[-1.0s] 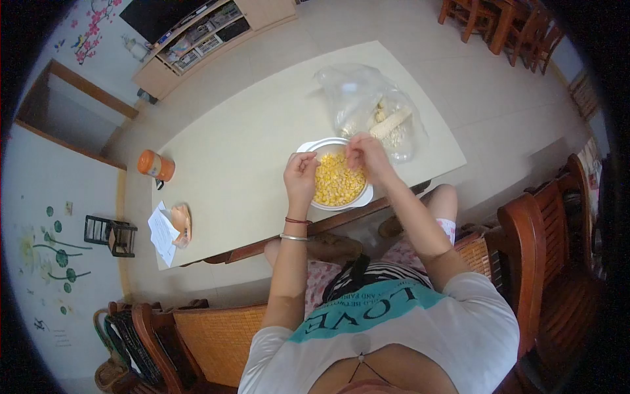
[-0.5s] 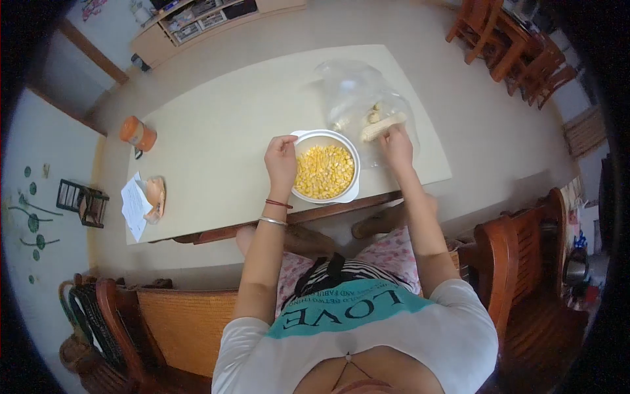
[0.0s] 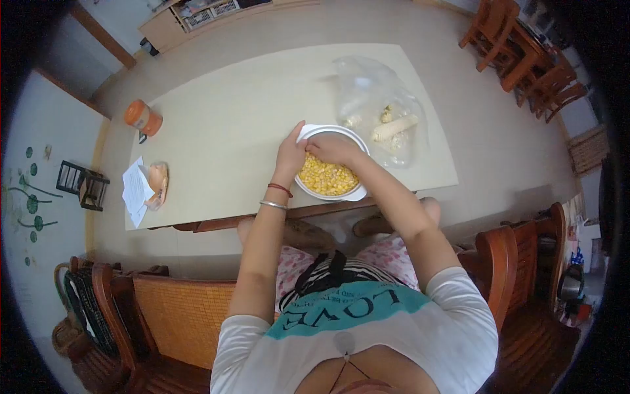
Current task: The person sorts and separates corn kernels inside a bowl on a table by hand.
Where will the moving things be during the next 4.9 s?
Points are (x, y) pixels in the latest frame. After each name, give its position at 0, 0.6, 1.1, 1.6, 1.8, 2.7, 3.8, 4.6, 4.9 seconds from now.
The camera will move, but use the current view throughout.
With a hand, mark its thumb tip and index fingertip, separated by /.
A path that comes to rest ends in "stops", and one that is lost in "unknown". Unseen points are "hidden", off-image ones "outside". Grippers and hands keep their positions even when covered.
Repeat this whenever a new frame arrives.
small clump of corn kernels: hidden hidden hidden hidden hidden (343, 150) (337, 142) (330, 140) (329, 140)
left hand: (303, 141)/(302, 124) (303, 141)/(301, 123) (302, 140)/(301, 123) (303, 143)/(302, 126) (303, 140)/(301, 123) (303, 139)/(301, 123) (322, 163)/(328, 162) (329, 147)/(327, 141) (324, 142)/(323, 140)
right hand: (307, 148)/(309, 148) (332, 164)/(330, 164) (330, 152)/(328, 151) (306, 175)/(306, 174) (329, 170)/(327, 171) (340, 153)/(335, 150) (341, 143)/(335, 143) (333, 139)/(330, 137) (332, 140)/(330, 140)

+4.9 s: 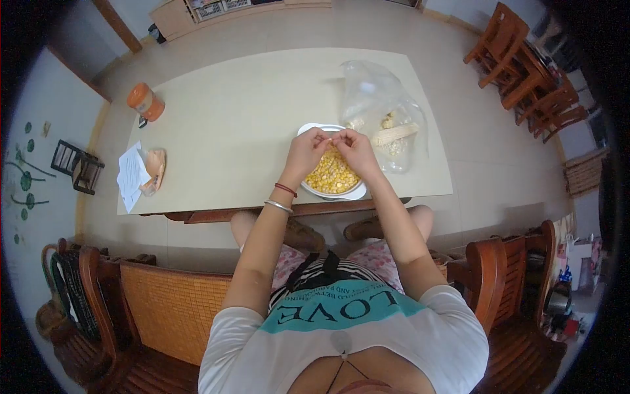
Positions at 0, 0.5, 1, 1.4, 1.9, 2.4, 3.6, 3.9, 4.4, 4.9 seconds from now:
right hand: (335, 140)/(333, 140) (334, 143)/(333, 143) (336, 145)/(335, 146) (336, 142)/(336, 143) (335, 145)/(338, 146) (359, 139)/(360, 142) (348, 140)/(346, 140) (335, 150)/(336, 148) (332, 153)/(332, 151) (333, 153)/(331, 153)

